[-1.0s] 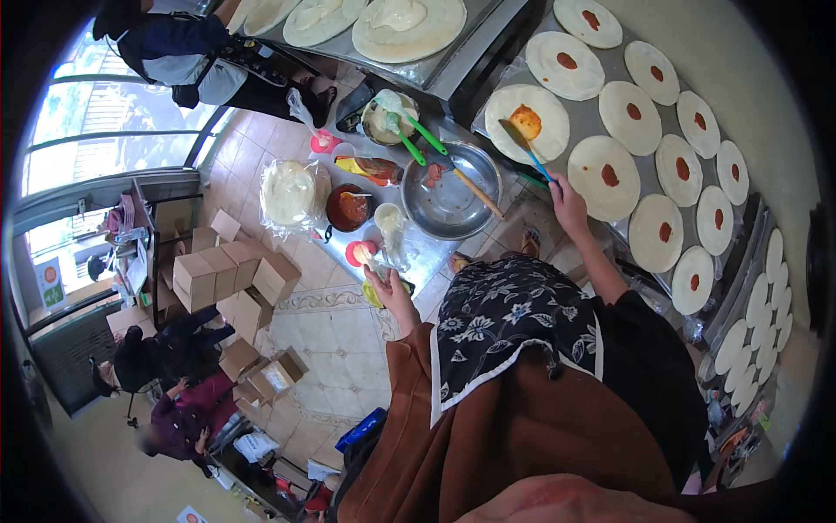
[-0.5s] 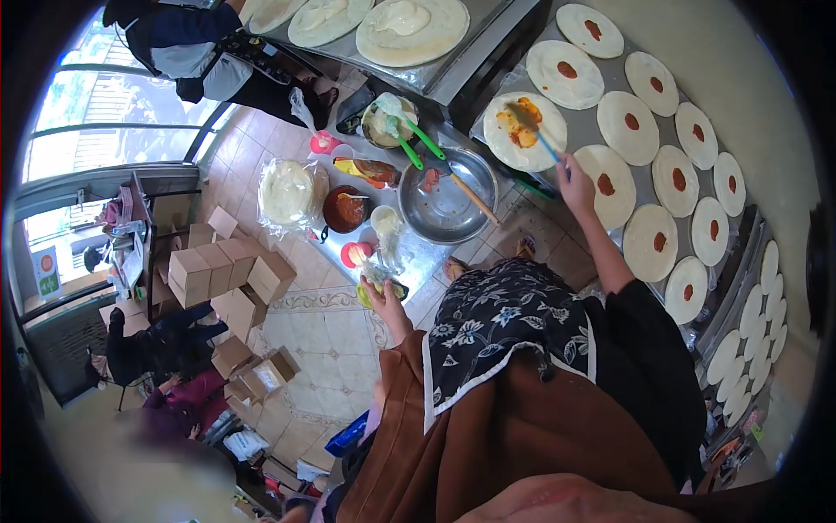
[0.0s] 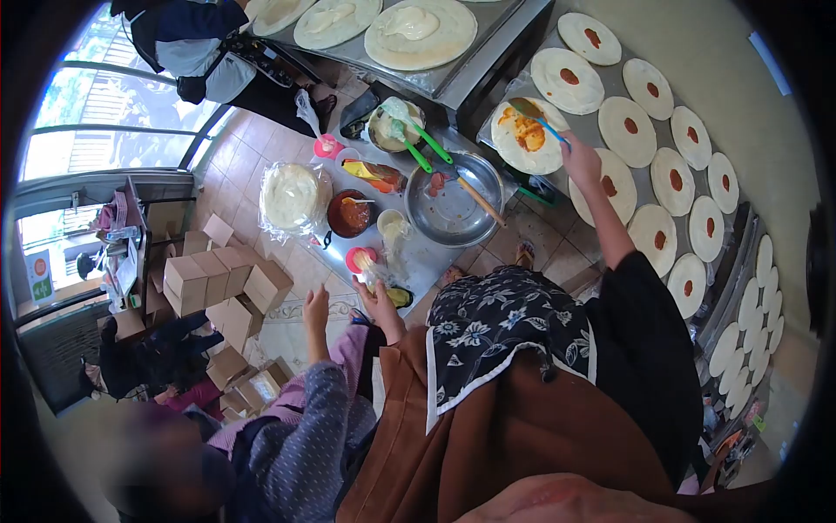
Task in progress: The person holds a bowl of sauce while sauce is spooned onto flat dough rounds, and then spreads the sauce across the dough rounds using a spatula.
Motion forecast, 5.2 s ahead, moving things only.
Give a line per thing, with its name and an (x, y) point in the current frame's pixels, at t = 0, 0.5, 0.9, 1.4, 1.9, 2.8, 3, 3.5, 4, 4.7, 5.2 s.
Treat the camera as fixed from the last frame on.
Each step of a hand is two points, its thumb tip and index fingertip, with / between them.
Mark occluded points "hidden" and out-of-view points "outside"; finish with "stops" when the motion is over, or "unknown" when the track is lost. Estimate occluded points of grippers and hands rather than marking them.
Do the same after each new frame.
blue-handled spatula: (541, 122) (541, 118) (557, 120) (567, 122) (569, 135) (575, 128) (577, 184) (571, 182) (612, 192) (670, 256) (680, 278)
left hand: (381, 281)/(353, 276) (388, 275)/(362, 270) (411, 269)/(380, 261) (416, 271)/(389, 262) (397, 274)/(374, 266) (422, 267)/(400, 256) (421, 271)/(398, 261) (424, 249)/(403, 237) (494, 210)/(482, 181) (616, 237)/(619, 207) (650, 242)/(653, 219)
right hand: (563, 148)/(562, 141) (571, 141)/(566, 135) (588, 146)/(585, 140) (592, 147)/(590, 141) (587, 169)/(587, 163) (596, 151)/(594, 147) (603, 197)/(601, 191) (593, 206)/(593, 199) (613, 224)/(608, 215) (661, 282)/(657, 271) (670, 298)/(667, 287)

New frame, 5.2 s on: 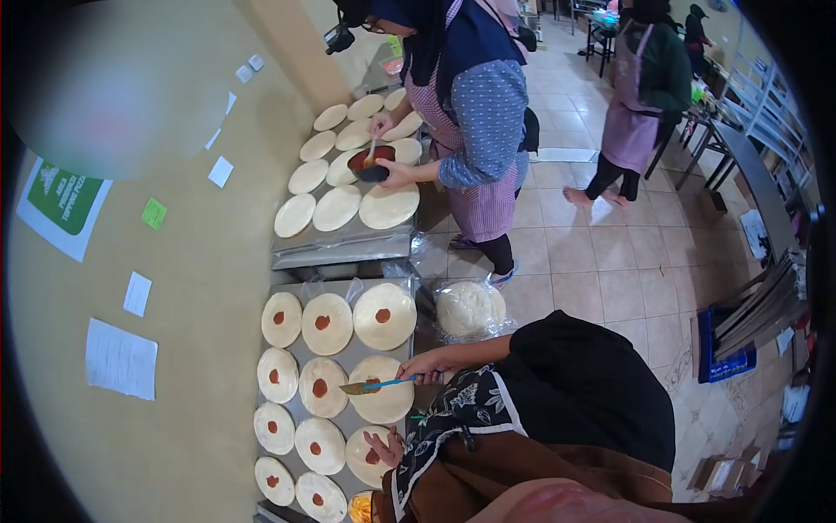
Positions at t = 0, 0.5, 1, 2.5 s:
blue-handled spatula: (379, 384) (372, 391) (370, 400) (352, 438)
left hand: (379, 434)/(362, 432) (382, 460)/(362, 457) (380, 466)/(358, 464) (428, 496)/(415, 507)
right hand: (400, 382)/(396, 384) (397, 390)/(392, 391) (395, 399)/(392, 401) (370, 424)/(370, 427)

